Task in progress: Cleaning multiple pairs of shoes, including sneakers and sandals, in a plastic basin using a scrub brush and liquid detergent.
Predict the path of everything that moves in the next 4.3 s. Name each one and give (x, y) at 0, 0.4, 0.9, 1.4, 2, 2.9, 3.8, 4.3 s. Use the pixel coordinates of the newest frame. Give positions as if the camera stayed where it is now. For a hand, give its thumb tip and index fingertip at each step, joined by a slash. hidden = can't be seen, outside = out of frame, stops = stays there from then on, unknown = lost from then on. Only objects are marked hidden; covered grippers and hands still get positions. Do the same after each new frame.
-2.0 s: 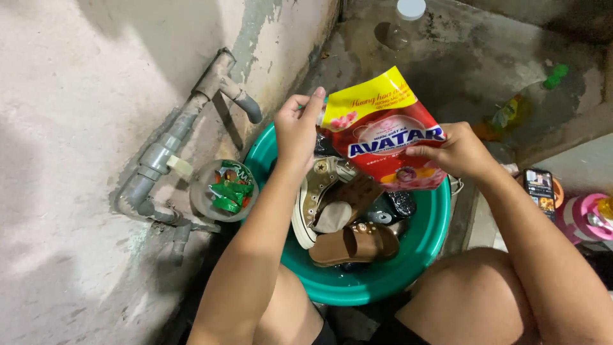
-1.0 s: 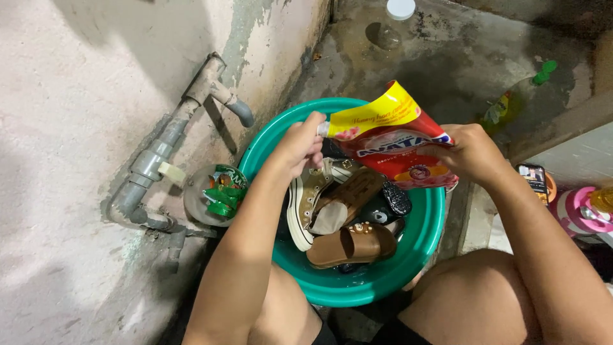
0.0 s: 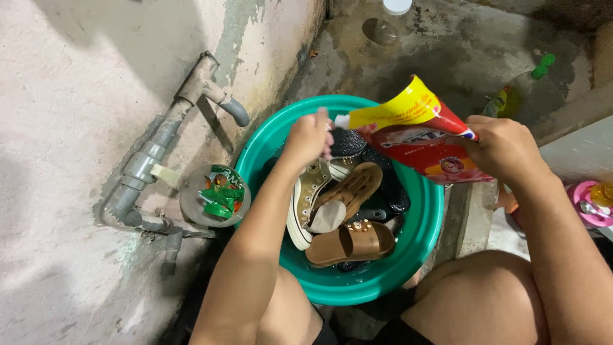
red and yellow Avatar detergent pouch: (419, 136) (429, 136) (427, 142) (428, 144) (432, 148) (434, 156) (400, 160) (397, 163)
small white screw cap: (329, 125) (341, 130) (345, 131) (347, 137) (350, 143) (348, 151) (298, 145) (288, 148)
left hand: (324, 109)/(335, 130) (336, 124)/(343, 126) (344, 129)/(347, 121) (347, 136)/(353, 128) (349, 141)/(354, 133) (344, 151)/(347, 144) (293, 141)/(299, 138) (282, 145)/(288, 139)
right hand: (467, 139)/(464, 132) (487, 142)/(484, 138) (483, 146)/(479, 140) (482, 149)/(483, 142) (492, 151)/(488, 145) (486, 153)/(485, 152) (414, 161)/(421, 156) (406, 166)/(407, 156)

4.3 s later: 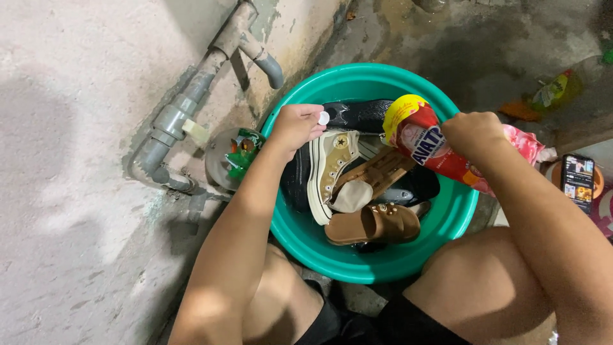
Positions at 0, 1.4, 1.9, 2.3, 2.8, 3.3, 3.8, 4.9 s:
red and yellow Avatar detergent pouch: (441, 146) (445, 135) (480, 119) (445, 123) (461, 69) (497, 60) (511, 75) (519, 84)
small white screw cap: (323, 118) (350, 116) (354, 115) (358, 114) (364, 112) hidden hidden hidden
left hand: (318, 114)/(323, 108) (381, 116)/(373, 94) (435, 133)/(439, 118) (434, 141)/(423, 112) (411, 109)/(411, 113) (401, 93)/(394, 108) (418, 111)/(411, 115) (420, 124)/(409, 117)
right hand: (451, 149)/(452, 139) (499, 126)/(495, 133) (492, 124)/(495, 102) (472, 152)/(448, 135) (458, 112)/(424, 99) (527, 93)/(526, 65) (542, 101)/(554, 79) (562, 98)/(577, 87)

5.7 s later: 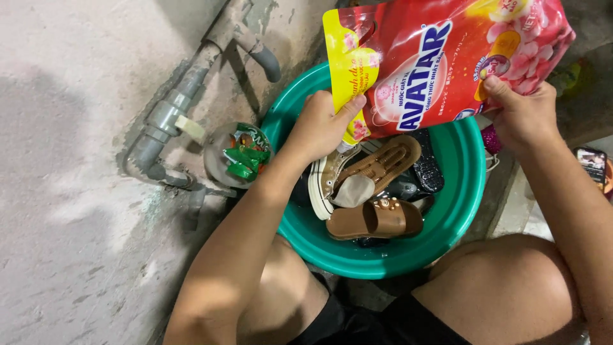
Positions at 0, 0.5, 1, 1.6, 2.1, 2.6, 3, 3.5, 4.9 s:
red and yellow Avatar detergent pouch: (448, 62) (483, 74) (446, 131) (387, 174) (394, 161) (406, 155) (431, 131) (427, 130) (460, 111)
small white screw cap: hidden hidden hidden hidden (327, 104) (351, 111) (374, 91) (363, 89) (385, 73)
left hand: (366, 99)/(362, 107) (413, 110)/(407, 116) (453, 129)/(421, 146) (381, 127)/(386, 136) (329, 105)/(336, 100) (354, 112)/(365, 106) (374, 74)/(383, 72) (355, 92)/(373, 69) (387, 72)/(391, 75)
right hand: (491, 74)/(492, 63) (517, 88)/(520, 81) (470, 146)/(462, 141) (407, 160)/(413, 160) (427, 152)/(447, 151) (445, 142)/(464, 143) (482, 112)/(500, 114) (476, 108)/(505, 112) (512, 80)/(525, 71)

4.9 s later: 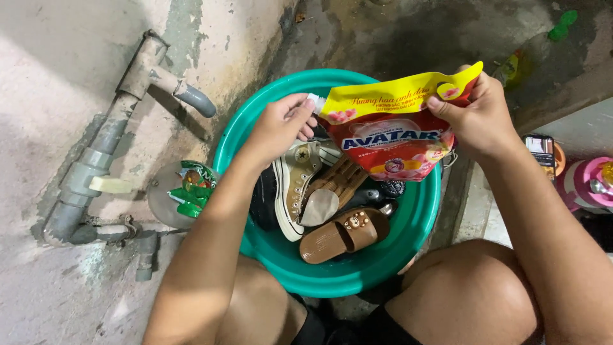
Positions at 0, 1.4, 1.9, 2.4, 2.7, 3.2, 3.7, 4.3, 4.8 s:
red and yellow Avatar detergent pouch: (393, 129) (410, 143) (467, 54) (451, 44) (425, 77) (436, 81) stops
small white screw cap: (313, 102) (340, 128) (428, 30) outside (437, 21) (448, 27) stops
left hand: (311, 103)/(319, 102) (333, 128)/(339, 123) (304, 174)/(300, 168) (294, 159)/(296, 151) (292, 160)/(293, 153) (290, 188)/(291, 185) (266, 224)/(267, 220) (300, 220)/(295, 222) (292, 200)/(289, 196)
right hand: (430, 99)/(440, 89) (430, 110)/(425, 101) outside (472, 20)/(481, 20) (430, 81)/(445, 80) (351, 155)/(354, 148) (346, 205)/(339, 190) (369, 196)/(372, 193) (378, 205)/(380, 206)

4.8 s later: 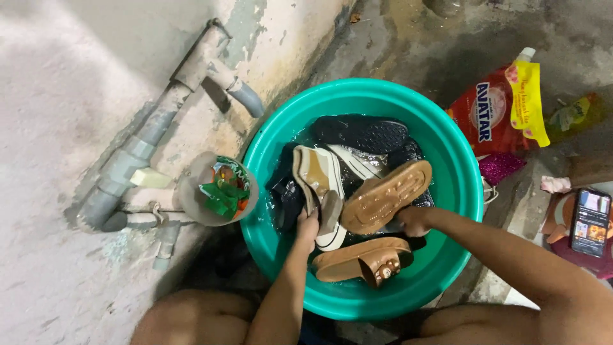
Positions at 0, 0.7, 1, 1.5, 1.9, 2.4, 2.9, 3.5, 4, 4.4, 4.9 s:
tan high-top canvas sneaker: (321, 192) (331, 191) (324, 194) (332, 194) (335, 193) (333, 192) (333, 191) (331, 198) (329, 197) (328, 194) (327, 205)
white and grey scrub brush: hidden (320, 212) (310, 220) (334, 214) (325, 216) (325, 220) (324, 227) (338, 197) (338, 207) (336, 204) (338, 197)
left hand: (318, 208)/(314, 203) (323, 230)/(304, 206) (311, 230)/(292, 205) (322, 225)/(298, 201) (323, 228)/(301, 200) (322, 234)/(301, 202) (324, 231)/(301, 201) (321, 229)/(301, 203) (320, 227)/(302, 203) (321, 229)/(303, 203) (328, 244)/(319, 239)
right hand: (407, 230)/(408, 231) (329, 222)/(332, 211) (317, 235)/(316, 219) (335, 223)/(339, 217) (332, 232)/(341, 229) (330, 234)/(337, 228) (327, 240)/(326, 226) (344, 213)/(347, 203) (343, 217)/(349, 212) (330, 217)/(330, 202) (333, 213)/(338, 206)

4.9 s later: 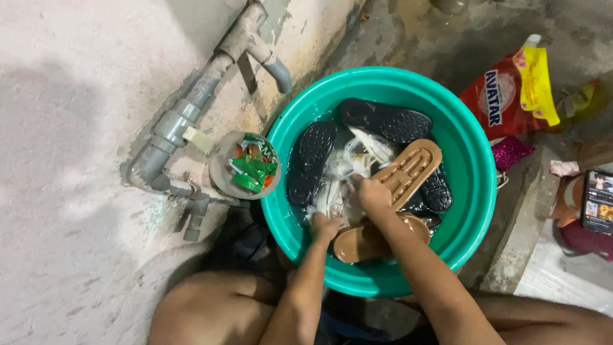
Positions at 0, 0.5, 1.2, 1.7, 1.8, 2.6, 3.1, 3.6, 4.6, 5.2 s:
tan high-top canvas sneaker: (340, 187) (342, 174) (342, 171) (344, 179) (344, 175) (341, 179) (341, 181) (338, 184) (339, 183) (344, 183)
white and grey scrub brush: (352, 175) (352, 182) (345, 185) (349, 183) (330, 200) (355, 162) (368, 171) (357, 172) (342, 175) (349, 187)
left hand: (343, 223)/(334, 219) (333, 207)/(317, 201) (335, 207)/(315, 196) (342, 218)/(322, 209) (343, 215)/(324, 211) (330, 196)/(324, 202) (328, 197)/(339, 208) (327, 205)/(334, 216) (314, 203)/(323, 209) (316, 207)/(321, 213)
right hand: (349, 190)/(353, 185) (354, 190)/(358, 189) (348, 195)/(349, 189) (347, 192)/(348, 184) (339, 212)/(348, 209) (355, 178)/(361, 163) (373, 180)/(377, 173) (358, 185)/(357, 175) (341, 187)/(340, 178) (356, 203)/(359, 201)

